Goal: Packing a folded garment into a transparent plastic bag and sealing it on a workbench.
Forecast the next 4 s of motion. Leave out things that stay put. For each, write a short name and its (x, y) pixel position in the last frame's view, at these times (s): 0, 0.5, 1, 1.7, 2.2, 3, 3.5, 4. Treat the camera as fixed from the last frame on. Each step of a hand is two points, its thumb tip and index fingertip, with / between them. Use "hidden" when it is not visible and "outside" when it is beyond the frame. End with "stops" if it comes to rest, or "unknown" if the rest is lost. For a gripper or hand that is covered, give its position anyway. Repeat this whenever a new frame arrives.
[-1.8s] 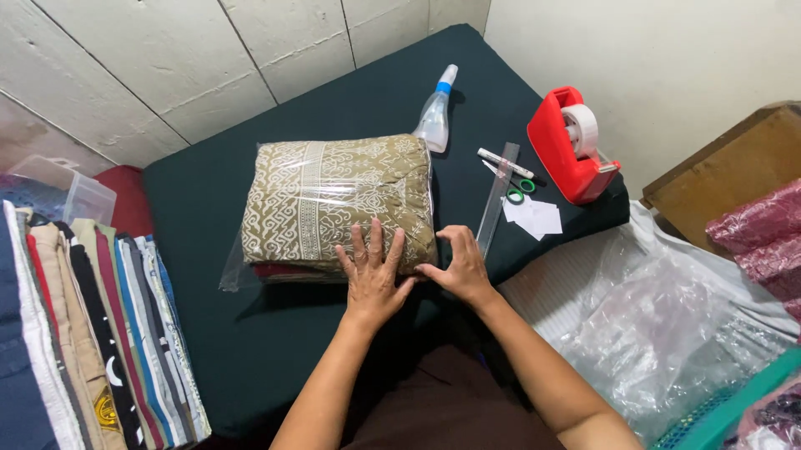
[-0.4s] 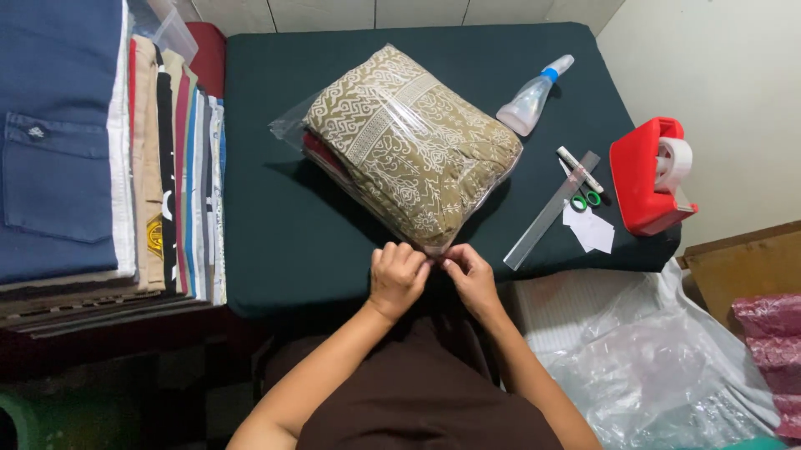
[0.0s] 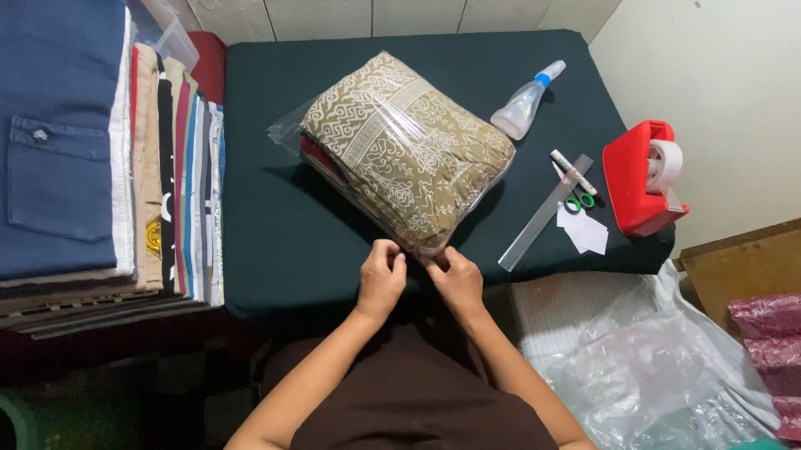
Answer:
patterned folded garments in clear plastic bag: (407, 153) (404, 154) (411, 156) (387, 162) (386, 157) (376, 146) (381, 147) (395, 150)
left hand: (402, 254)/(395, 250) (383, 238)/(368, 222) (373, 142)/(349, 111) (316, 147)/(290, 119) (291, 246)/(289, 229) (348, 246)/(297, 211) (372, 244)/(320, 186) (382, 241)/(345, 183)
right hand: (425, 259)/(437, 256) (468, 236)/(473, 223) (469, 206)/(488, 182) (517, 208)/(497, 201) (487, 217)/(470, 213) (467, 208)/(464, 187) (429, 227)/(472, 173) (444, 235)/(475, 181)

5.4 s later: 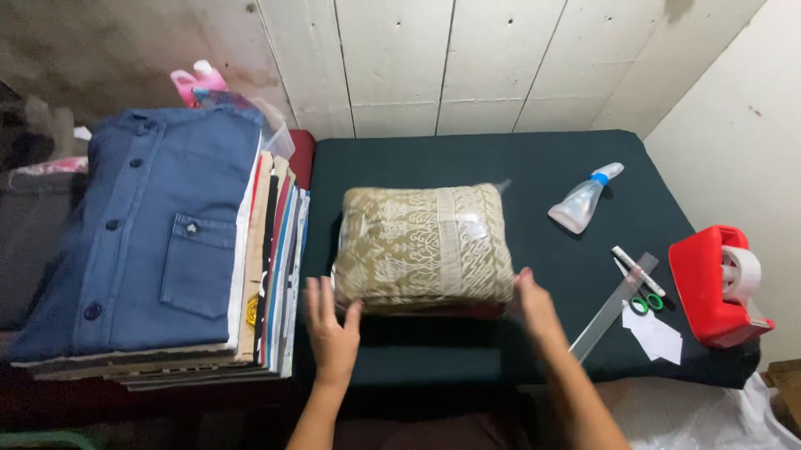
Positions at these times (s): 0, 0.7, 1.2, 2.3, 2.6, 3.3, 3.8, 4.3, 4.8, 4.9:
clear plastic ruler: (613, 309) (613, 309) (613, 309) (521, 284) (430, 286) (414, 290) (405, 287) (392, 290) (390, 277) (389, 269)
left hand: (359, 305)/(329, 279) (367, 272)/(347, 257) (392, 327)/(362, 293) (369, 339)/(363, 349) (373, 340)/(366, 349) (376, 338)/(367, 348) (381, 339)/(376, 349) (398, 326)/(396, 328) stops
right hand: (524, 275)/(502, 294) (510, 248)/(498, 253) (521, 309)/(523, 300) (467, 314)/(467, 313) (406, 319)/(405, 312) (395, 312)/(394, 306) (392, 309)/(389, 301) (386, 306)/(384, 298) (381, 306)/(388, 291) (394, 302)/(398, 282)

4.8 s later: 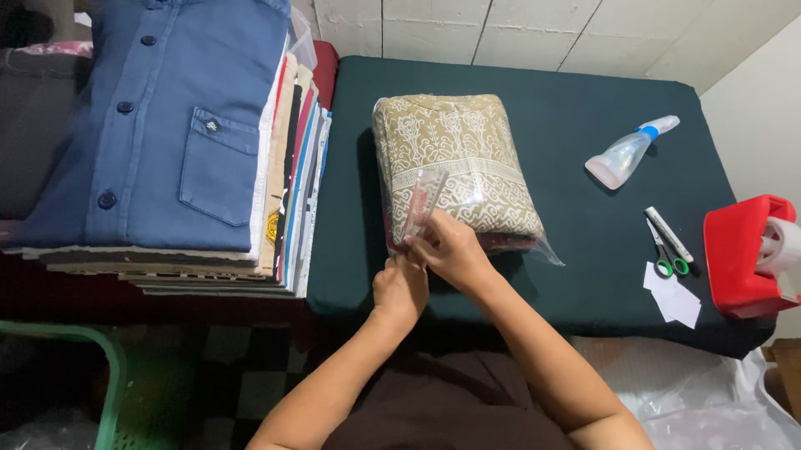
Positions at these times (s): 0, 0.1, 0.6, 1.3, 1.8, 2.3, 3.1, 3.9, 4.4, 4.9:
clear plastic ruler: (422, 210) (422, 200) (421, 202) (428, 202) (416, 201) (422, 202) (413, 178) (399, 181) (395, 180) (392, 180)
left hand: (417, 265)/(412, 260) (417, 267)/(412, 261) (410, 273)/(409, 271) (415, 226)/(414, 216) (410, 229)/(410, 211) (408, 257)/(381, 210) (407, 246)/(426, 231) (411, 255)/(425, 235) stops
right hand: (409, 239)/(417, 224) (422, 237)/(430, 216) (421, 264)/(425, 258) (420, 263)/(429, 263) (420, 260)/(427, 261) (422, 258)/(431, 265) (423, 257)/(434, 265) (627, 257)/(637, 256) (772, 285)/(757, 295) (791, 290)/(778, 293)

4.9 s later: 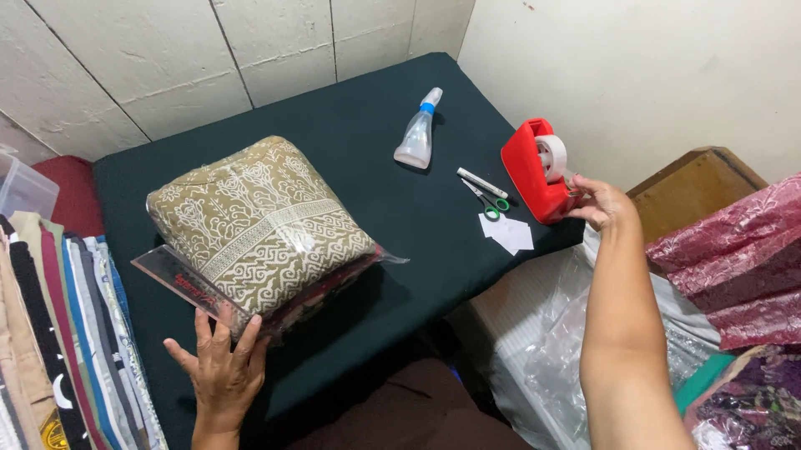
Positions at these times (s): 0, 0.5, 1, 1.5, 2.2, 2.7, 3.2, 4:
clear plastic ruler: (190, 288) (191, 284) (190, 280) (221, 263) (237, 266) (239, 254) (238, 256) (223, 282)
left hand: (266, 341)/(258, 316) (266, 338)/(260, 313) (266, 336)/(259, 310) (272, 337)/(269, 314) (269, 338)/(267, 314) (269, 334)/(267, 310) (267, 335)/(268, 308) (251, 320)/(215, 306)
right hand: (578, 175)/(574, 181) (584, 196)/(581, 194) (579, 205)/(579, 207) (467, 265)/(461, 260) (278, 343)/(281, 332) (279, 330)/(282, 327) (280, 328)/(286, 326) (285, 326)/(294, 321)

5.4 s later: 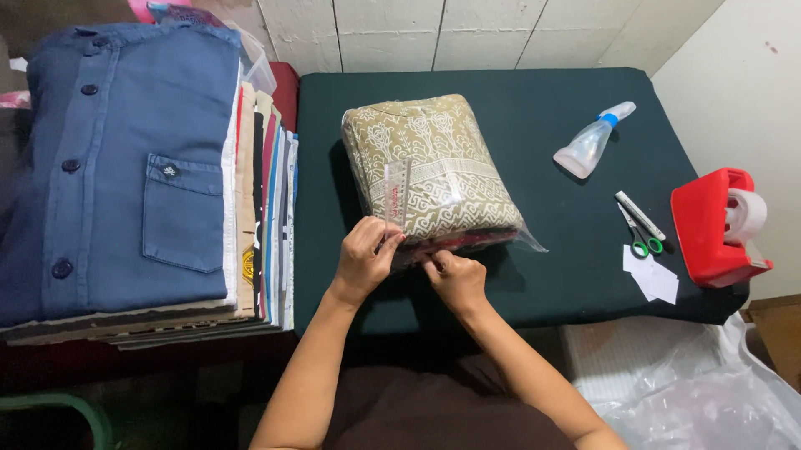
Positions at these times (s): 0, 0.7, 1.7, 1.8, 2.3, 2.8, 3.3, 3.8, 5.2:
clear plastic ruler: (396, 205) (395, 204) (396, 202) (394, 200) (378, 195) (369, 196) (370, 195) (371, 195) (397, 199)
right hand: (423, 259)/(438, 268) (419, 259)/(437, 270) (425, 261)/(442, 272) (430, 259)/(445, 271) (713, 249)/(726, 250) (731, 252)/(720, 260) (750, 261)/(739, 260) (747, 279)/(742, 277) (406, 283)/(417, 272)

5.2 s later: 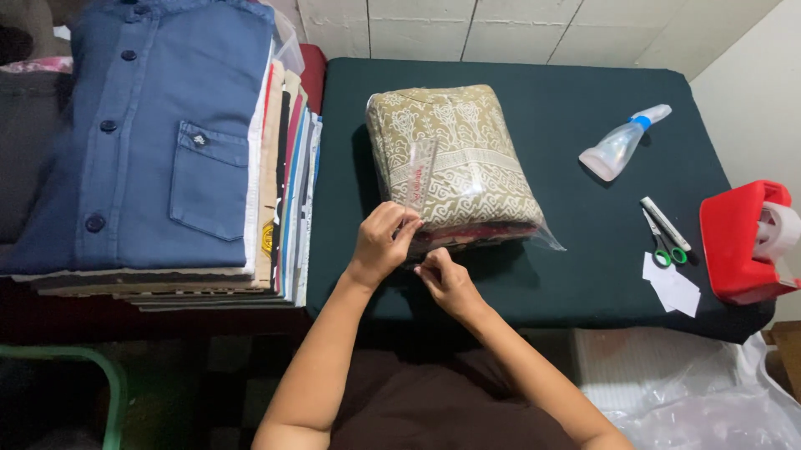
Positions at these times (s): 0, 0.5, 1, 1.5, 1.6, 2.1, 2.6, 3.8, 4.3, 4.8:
right hand: (418, 271)/(430, 261) (418, 260)/(432, 256) (421, 259)/(437, 259) (422, 255)/(439, 262) (423, 255)/(441, 264) (429, 255)/(438, 265) (423, 259)/(438, 266) (434, 256)/(444, 262) stops

